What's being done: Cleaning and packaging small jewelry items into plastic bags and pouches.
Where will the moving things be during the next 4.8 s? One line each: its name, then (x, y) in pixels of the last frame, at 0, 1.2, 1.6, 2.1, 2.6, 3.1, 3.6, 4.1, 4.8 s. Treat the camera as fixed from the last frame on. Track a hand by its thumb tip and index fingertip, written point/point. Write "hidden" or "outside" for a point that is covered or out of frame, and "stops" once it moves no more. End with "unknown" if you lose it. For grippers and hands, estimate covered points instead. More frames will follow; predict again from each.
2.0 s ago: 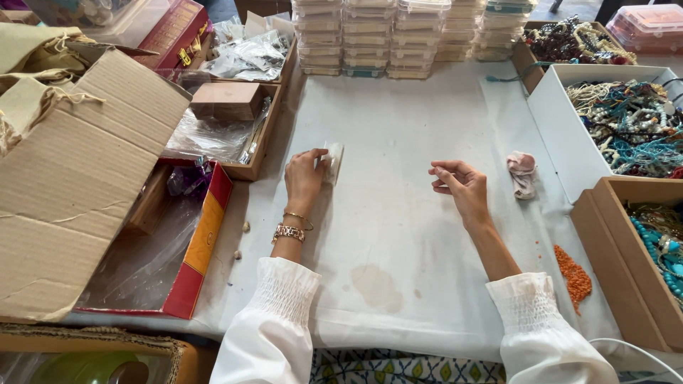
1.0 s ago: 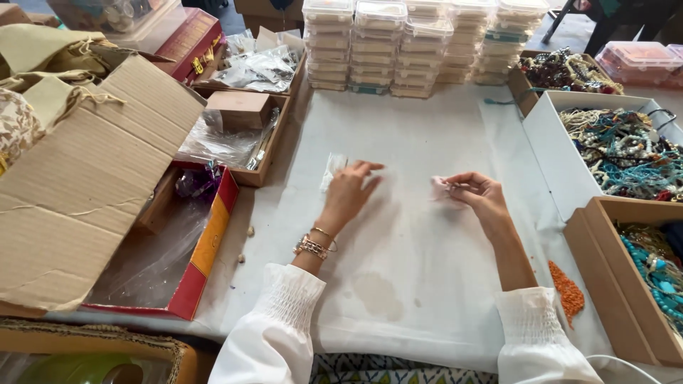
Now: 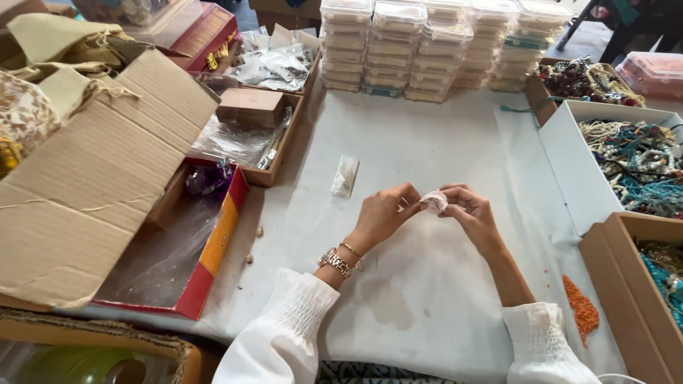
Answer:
small crumpled pink cloth: (433, 202) (435, 201) (429, 201) (428, 210) (430, 205) (406, 206) (416, 199) (418, 198) (416, 204)
left hand: (426, 207)/(415, 204) (423, 201)/(422, 192) (418, 199)/(420, 187) (422, 207)/(422, 202) (426, 202)/(429, 198) (403, 203)/(395, 181) (396, 171)/(375, 148) (95, 67)/(82, 60) (51, 62)/(48, 65)
right hand: (444, 206)/(438, 198) (448, 202)/(440, 201) (438, 209)/(441, 199) (493, 225)/(491, 213) outside (405, 215)/(403, 193) (410, 196)/(408, 186) (410, 196)/(407, 195) (407, 200)/(404, 195)

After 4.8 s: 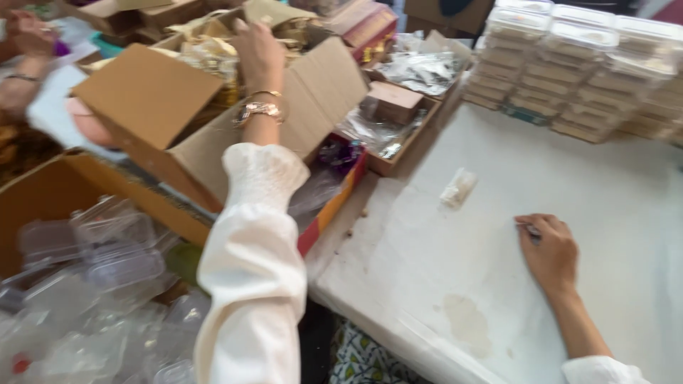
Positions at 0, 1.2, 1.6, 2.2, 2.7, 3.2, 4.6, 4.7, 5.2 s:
small crumpled pink cloth: (533, 233) hidden (661, 239) stops
small clear plastic jewelry bag: (459, 188) (459, 188) (459, 188) (470, 186) (504, 195) (552, 230) (575, 230) (579, 238) (585, 225)
beige drawstring pouch: (267, 13) (572, 233) (541, 209) (573, 228) stops
left hand: (269, 25)/(266, 27) (536, 232)/(527, 212) (536, 236)/(527, 234) (464, 188)/(463, 167) (497, 199)/(493, 177) (543, 231)/(540, 203) (552, 228)/(549, 192) (552, 233)/(561, 200) (565, 245)/(558, 215)
right hand: (522, 226)/(520, 220) (601, 232)/(611, 223) (549, 247)/(546, 235) (591, 244)/(576, 235) (563, 231)/(563, 222) (561, 230)/(551, 222) (584, 237)/(596, 222) (571, 241)/(586, 222) (599, 232)/(605, 223)

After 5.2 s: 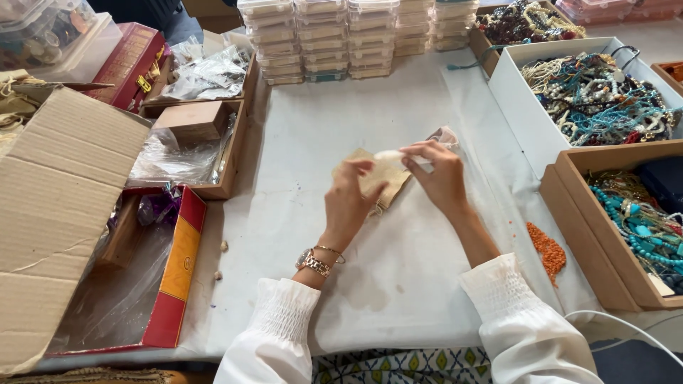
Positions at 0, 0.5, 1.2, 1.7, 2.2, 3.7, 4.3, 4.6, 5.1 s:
small clear plastic jewelry bag: (393, 159) (395, 169) (388, 170) (386, 172) (374, 173) (375, 178) (378, 175) (384, 171) (413, 153)
left hand: (387, 183)/(370, 163) (376, 186)/(366, 176) (381, 178)/(378, 169) (385, 183)/(379, 167) (375, 173)/(371, 172) (376, 176)/(373, 175) (381, 176)/(375, 168) (387, 181)/(375, 171) (386, 191)/(384, 183)
right hand: (404, 159)/(403, 151) (401, 172)/(400, 163) (399, 175)/(396, 163) (397, 176)/(393, 164) (519, 109)/(612, 116) (445, 166)/(591, 193) (401, 163)/(390, 155) (401, 182)/(396, 169) (426, 158)/(428, 148)

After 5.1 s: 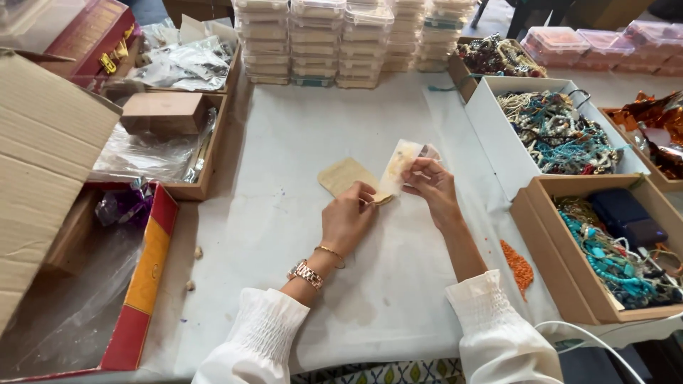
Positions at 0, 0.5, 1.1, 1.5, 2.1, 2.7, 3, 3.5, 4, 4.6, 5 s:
small clear plastic jewelry bag: (400, 166) (391, 178) (377, 198) (378, 197) (380, 203) (396, 190) (400, 191) (397, 197) (398, 189) (392, 201) (389, 199)
beige drawstring pouch: (352, 181) (356, 180) (361, 177) (363, 180) (352, 179) (381, 177) (379, 179) (376, 184) (375, 177) (376, 183) (370, 183)
left hand: (372, 203)/(370, 194) (364, 195)/(351, 180) (367, 186)/(357, 177) (366, 184)/(356, 178) (372, 187)/(362, 183) (367, 181)/(358, 156) (145, 140)/(224, 90) (251, 147)/(284, 132) (381, 187)/(367, 177) (376, 188)/(369, 174) (383, 199)/(370, 189)
right hand: (411, 172)/(413, 163) (396, 181)/(396, 174) (384, 193)/(379, 186) (382, 195)/(379, 184) (378, 201)/(373, 190) (392, 188)/(398, 175) (396, 190)/(400, 176) (396, 190)/(399, 176) (395, 191)/(398, 176) (391, 196)/(387, 186) (388, 196)/(391, 184)

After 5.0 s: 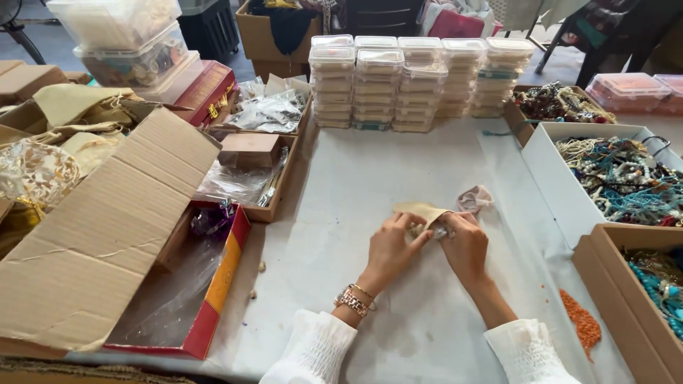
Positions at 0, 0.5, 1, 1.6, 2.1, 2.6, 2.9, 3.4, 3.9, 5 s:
small clear plastic jewelry bag: (439, 230) (434, 238) (447, 212) (434, 218) (435, 215) (434, 217) (432, 223) (427, 220) (430, 232) (451, 206)
beige drawstring pouch: (419, 213) (421, 210) (426, 238) (426, 238) (426, 238) (426, 238) (426, 238) (426, 238) (426, 238) (425, 226)
left hand: (431, 230)/(420, 220) (419, 229)/(415, 228) (427, 213)/(424, 208) (427, 221)/(425, 211) (428, 218)/(425, 210) (425, 216)/(425, 211) (420, 213)/(425, 214) (426, 220)/(423, 216) (423, 221)/(422, 211) (424, 253)/(421, 239)
right hand: (438, 228)/(440, 217) (438, 237)/(429, 224) (456, 211)/(451, 206) (439, 220)/(436, 216) (438, 221)/(434, 218) (439, 220)/(436, 214) (436, 220)/(438, 215) (437, 220)/(435, 215) (438, 223)/(435, 213) (454, 212)/(458, 205)

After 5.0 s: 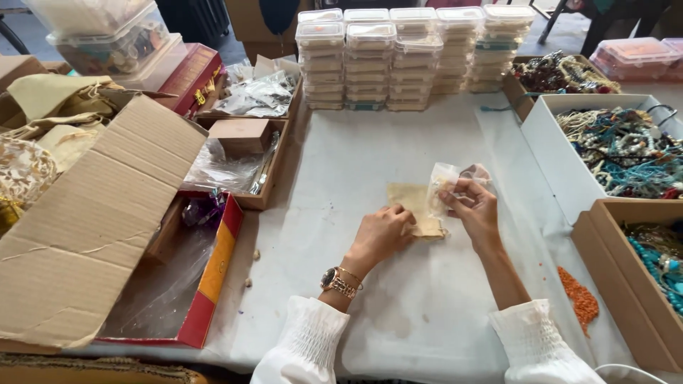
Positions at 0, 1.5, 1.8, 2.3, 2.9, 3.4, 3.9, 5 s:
small clear plastic jewelry bag: (441, 188) (415, 213) hidden hidden hidden hidden hidden hidden
beige drawstring pouch: (414, 209) (410, 203) (412, 209) (416, 188) (413, 199) (413, 188) (408, 190) (421, 178)
left hand: (414, 236)/(411, 222) (406, 199)/(403, 194) (410, 204)/(408, 201) (393, 189)/(372, 168) (404, 196)/(398, 188) (396, 191)/(393, 187) (392, 192)/(388, 190) (372, 181)/(362, 167)
right hand: (444, 193)/(448, 186) (428, 213)/(421, 204) (423, 216)/(418, 205) (438, 197)/(436, 190) (440, 202)/(430, 197) (442, 197)/(431, 191) (420, 218)/(417, 209) (429, 175)/(430, 168)

